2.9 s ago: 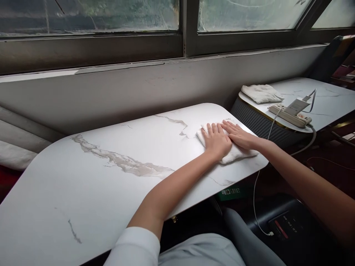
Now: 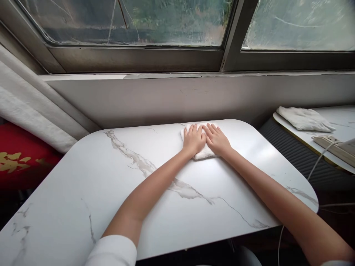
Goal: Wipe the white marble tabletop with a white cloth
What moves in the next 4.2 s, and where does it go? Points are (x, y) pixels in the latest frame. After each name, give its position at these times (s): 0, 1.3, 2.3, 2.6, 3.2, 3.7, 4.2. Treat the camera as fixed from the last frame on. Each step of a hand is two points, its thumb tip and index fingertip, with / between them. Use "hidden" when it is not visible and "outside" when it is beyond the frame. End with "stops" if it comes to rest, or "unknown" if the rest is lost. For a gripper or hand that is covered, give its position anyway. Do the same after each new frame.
folded white wiping cloth: (200, 142) (175, 136) (158, 233) (135, 225) (145, 136) (123, 149) (49, 249)
left hand: (203, 133)/(202, 126) (173, 126)/(176, 122) (157, 209)/(161, 185) (136, 195)/(145, 177) (141, 126)/(147, 126) (119, 137)/(125, 133) (46, 216)/(73, 193)
right hand: (206, 135)/(203, 126) (178, 130)/(178, 122) (158, 224)/(154, 191) (138, 218)/(136, 185) (143, 133)/(146, 124) (118, 146)/(124, 134) (25, 262)/(51, 212)

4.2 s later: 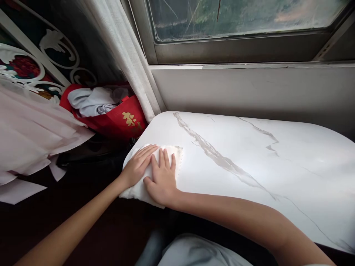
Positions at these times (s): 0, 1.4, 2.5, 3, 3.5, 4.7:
folded white wiping cloth: (152, 174) (165, 132) (202, 126) (216, 125) (223, 167) (248, 127)
left hand: (152, 155)/(160, 148) (165, 121)/(168, 120) (200, 117)/(202, 114) (217, 115)/(219, 113) (223, 154)/(223, 143) (250, 121)/(251, 115)
right hand: (146, 174)/(152, 154) (164, 130)/(168, 120) (204, 122)/(202, 115) (220, 120)/(219, 114) (227, 161)/(223, 147) (256, 124)/(253, 116)

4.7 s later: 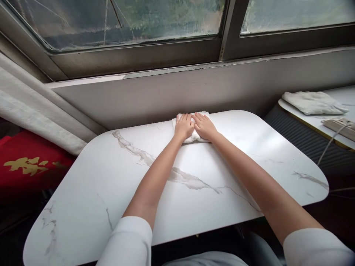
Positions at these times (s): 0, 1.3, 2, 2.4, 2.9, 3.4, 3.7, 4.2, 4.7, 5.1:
folded white wiping cloth: (192, 127) (227, 136) (245, 125) (278, 169) (267, 183) (222, 126) (212, 125) (229, 168) (208, 191) (190, 134)
left hand: (191, 122)/(191, 116) (227, 128)/(223, 120) (248, 119)/(242, 113) (284, 163)/(271, 145) (267, 172)/(258, 154) (221, 118)/(219, 113) (211, 118)/(209, 113) (228, 159)/(224, 145) (208, 175)/(206, 158) (187, 124)/(188, 120)
right hand: (196, 123)/(193, 116) (229, 130)/(224, 122) (250, 121)/(242, 114) (285, 165)/(276, 146) (268, 172)/(260, 152) (224, 119)/(220, 113) (214, 119)/(210, 113) (231, 161)/(225, 144) (210, 180)/(205, 160) (190, 127)/(188, 120)

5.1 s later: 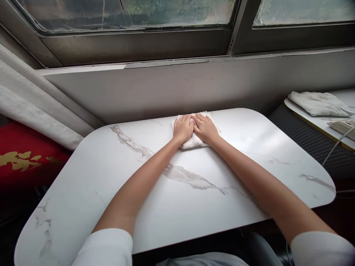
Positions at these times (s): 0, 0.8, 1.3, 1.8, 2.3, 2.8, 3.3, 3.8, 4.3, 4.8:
folded white wiping cloth: (194, 131) (182, 155) (159, 216) (154, 137) (141, 133) (95, 213) (82, 195) (114, 136) (99, 159) (91, 236)
left hand: (190, 121)/(192, 116) (181, 144)/(181, 135) (156, 196)/(160, 174) (151, 129)/(154, 122) (135, 126)/(138, 120) (92, 196)/(103, 175) (77, 180)/(91, 164) (109, 128)/(116, 123) (97, 150)/(104, 140) (87, 221)/(97, 191)
right hand: (194, 124)/(191, 117) (187, 148)/(181, 137) (162, 212)/(151, 183) (155, 132)/(155, 123) (138, 128)/(139, 120) (85, 215)/(92, 184) (66, 199)/(77, 173) (105, 135)/(110, 124) (92, 159)/(99, 142) (77, 254)/(86, 209)

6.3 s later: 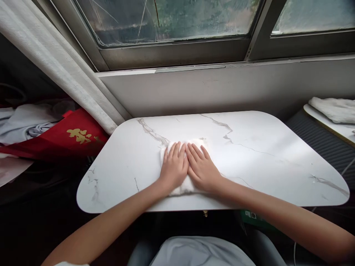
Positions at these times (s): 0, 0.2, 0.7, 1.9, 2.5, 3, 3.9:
folded white wiping cloth: (185, 168) (199, 189) (206, 141) (243, 171) (253, 153) (243, 121) (295, 171)
left hand: (185, 153)/(186, 140) (200, 178)/(201, 156) (206, 133)/(207, 127) (246, 163)/(239, 147) (257, 139)/(247, 130) (248, 111)/(240, 110) (319, 164)/(294, 148)
right hand: (186, 161)/(183, 145) (199, 190)/(192, 166) (209, 136)/(206, 127) (247, 167)/(240, 148) (256, 141)/(248, 131) (246, 114)/(241, 109) (302, 168)/(297, 148)

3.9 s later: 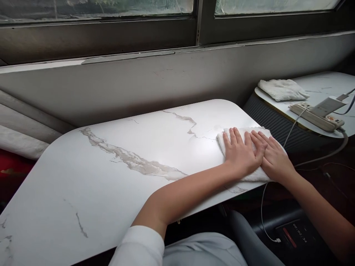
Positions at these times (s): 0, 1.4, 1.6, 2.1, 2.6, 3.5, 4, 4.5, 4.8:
folded white wiping cloth: (250, 154) (192, 118) (198, 131) (202, 186) (172, 138) (152, 148) (129, 205) (127, 139) (121, 129)
left hand: (265, 144)/(247, 132) (194, 107)/(191, 105) (199, 120)/(194, 115) (203, 175)/(199, 156) (168, 125)/(170, 120) (146, 138)/(149, 130) (122, 189)/(128, 170) (123, 130)/(127, 123) (113, 121)/(119, 115)
right hand: (254, 150)/(249, 131) (195, 112)/(192, 105) (199, 124)/(196, 115) (202, 179)/(198, 156) (173, 130)/(171, 120) (155, 142)/(154, 129) (127, 211)/(125, 175) (126, 134)/(128, 122) (115, 125)/(118, 115)

